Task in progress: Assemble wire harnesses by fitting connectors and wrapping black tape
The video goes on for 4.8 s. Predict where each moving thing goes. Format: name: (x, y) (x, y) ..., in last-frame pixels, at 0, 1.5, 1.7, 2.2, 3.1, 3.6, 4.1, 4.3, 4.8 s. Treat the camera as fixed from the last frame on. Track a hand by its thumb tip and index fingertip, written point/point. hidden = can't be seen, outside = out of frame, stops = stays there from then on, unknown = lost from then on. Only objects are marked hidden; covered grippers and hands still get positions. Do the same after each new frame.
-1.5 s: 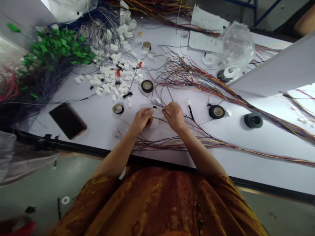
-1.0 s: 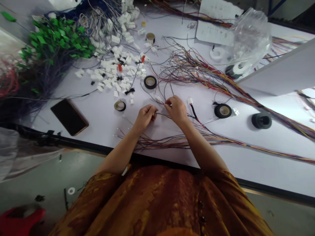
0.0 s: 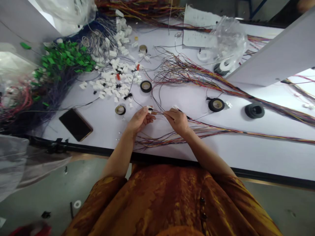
multicolored wire harness with white connectors: (199, 126) (195, 133) (205, 131) (193, 144) (206, 134) (217, 136) (224, 140) (223, 139) (227, 139)
large black tape roll: (217, 105) (177, 126) (165, 122) (178, 116) (176, 131) (189, 119) (192, 118) (196, 126) (192, 120)
left hand: (152, 107)/(153, 110) (163, 114)/(159, 115) (165, 114)/(164, 116) (172, 137)/(175, 137) (166, 115)/(163, 117) (177, 124)/(173, 117) (197, 134)/(192, 131) (187, 119)/(183, 120) (189, 133)/(189, 131)
right hand: (165, 114)/(162, 115) (174, 121)/(170, 119) (169, 136)/(167, 129) (176, 116)/(175, 112) (180, 136)/(181, 128) (193, 117)/(193, 114) (192, 120)/(192, 113) (193, 127)/(194, 117) (192, 118)/(192, 112)

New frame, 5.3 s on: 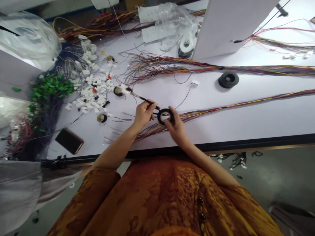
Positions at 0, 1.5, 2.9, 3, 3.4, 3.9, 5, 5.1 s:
multicolored wire harness with white connectors: (187, 115) (180, 121) (186, 117) (177, 115) (172, 116) (176, 115) (169, 115) (171, 117)
large black tape roll: (166, 117) (157, 120) hidden hidden (185, 94) stops
left hand: (158, 102)/(156, 105) (167, 107)/(164, 112) (164, 114)/(163, 116) (163, 112)/(162, 115) (157, 113)/(159, 116) (158, 110)/(155, 105) (130, 139)/(130, 140) (127, 139)/(128, 139)
right hand: (165, 120)/(166, 108) (156, 128)/(161, 116) (160, 123)/(161, 127) (152, 132)/(154, 135) (161, 103)/(164, 104) (161, 106)/(164, 110) (165, 105)/(166, 107) (171, 113)/(172, 115)

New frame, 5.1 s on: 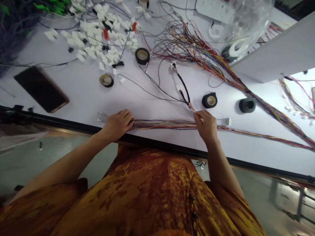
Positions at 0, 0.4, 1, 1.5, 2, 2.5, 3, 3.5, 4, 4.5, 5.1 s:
multicolored wire harness with white connectors: (194, 119) (196, 122) (193, 119) (189, 118) (188, 118) (190, 121) (193, 125) (194, 125) (195, 125) (193, 126) (194, 128)
left hand: (133, 121)/(133, 120) (135, 123)/(135, 120) (103, 122)/(104, 114) (123, 129)/(128, 122) (103, 121)/(102, 122) (92, 114)/(95, 117) (76, 99)/(88, 102) (67, 92)/(80, 97) (56, 84)/(74, 97) (53, 82)/(70, 95) (164, 126)/(162, 120)
right hand: (195, 115)/(193, 116) (184, 129)/(181, 127) (138, 132)/(135, 121) (140, 130)/(136, 111) (190, 123)/(188, 121) (180, 129)/(179, 124) (170, 136)/(167, 131) (176, 131)/(173, 126) (152, 119)/(152, 110) (152, 116)/(151, 98) (155, 94)/(151, 95)

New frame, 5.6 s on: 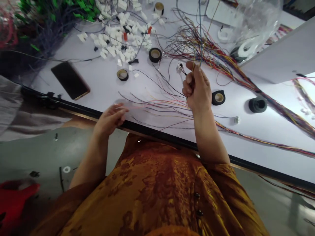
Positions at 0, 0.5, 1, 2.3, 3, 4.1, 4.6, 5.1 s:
multicolored wire harness with white connectors: (209, 120) (209, 122) (204, 118) (199, 113) (196, 112) (199, 111) stops
left hand: (123, 106)/(122, 103) (174, 116)/(176, 111) (145, 91)/(149, 94) (123, 99)/(124, 99) (115, 86)/(115, 86) (142, 87)/(147, 91) (148, 85)/(150, 84) (145, 87)/(147, 84)
right hand: (199, 63)/(184, 64) (182, 69)/(173, 77) (173, 76)/(170, 86) (153, 101)/(153, 102) (150, 93)/(148, 96) (147, 98)/(147, 100) (169, 97)/(167, 99) (177, 86)/(175, 86)

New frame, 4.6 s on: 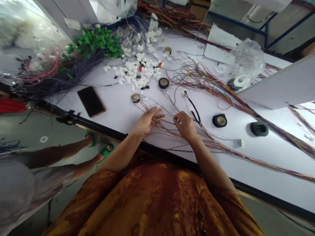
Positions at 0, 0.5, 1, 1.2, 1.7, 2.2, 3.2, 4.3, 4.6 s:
multicolored wire harness with white connectors: (204, 132) (204, 132) (204, 133) (203, 135) (203, 133) (208, 135) (213, 140) (203, 140) (200, 132)
left hand: (157, 109)/(159, 108) (154, 111)/(156, 108) (154, 106)/(153, 104) (153, 95)/(157, 97) (142, 81)/(151, 89) (147, 94)/(149, 100) (139, 75)/(142, 74) (176, 110)/(177, 110) (163, 103)/(165, 103)
right hand: (174, 119)/(173, 121) (182, 110)/(179, 109) (171, 112)/(172, 115) (170, 116)/(172, 119) (203, 115)/(202, 108) (225, 96)/(228, 90) (186, 116)/(182, 119) (180, 123)/(176, 125) (168, 111)/(167, 117)

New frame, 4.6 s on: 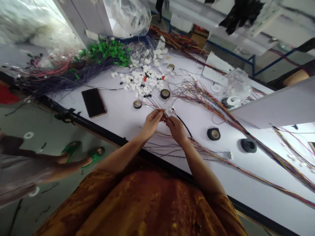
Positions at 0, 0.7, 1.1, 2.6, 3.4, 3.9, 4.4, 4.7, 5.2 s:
multicolored wire harness with white connectors: (195, 145) (192, 142) (193, 143) (194, 138) (194, 138) (197, 142) (193, 139) stops
left hand: (164, 114)/(165, 114) (154, 99)/(157, 100) (150, 93)/(153, 94) (145, 88)/(149, 94) (145, 87)/(148, 95) (146, 90)/(149, 96) (148, 92)/(148, 97) (147, 91)/(149, 97) (143, 89)/(148, 95)
right hand: (168, 122)/(166, 127) (161, 116)/(157, 120) (161, 115)/(157, 118) (154, 107)/(154, 110) (166, 106)/(166, 109) (165, 111)/(164, 113) (171, 115)/(171, 113) (174, 119)/(172, 119) (174, 121)/(174, 123)

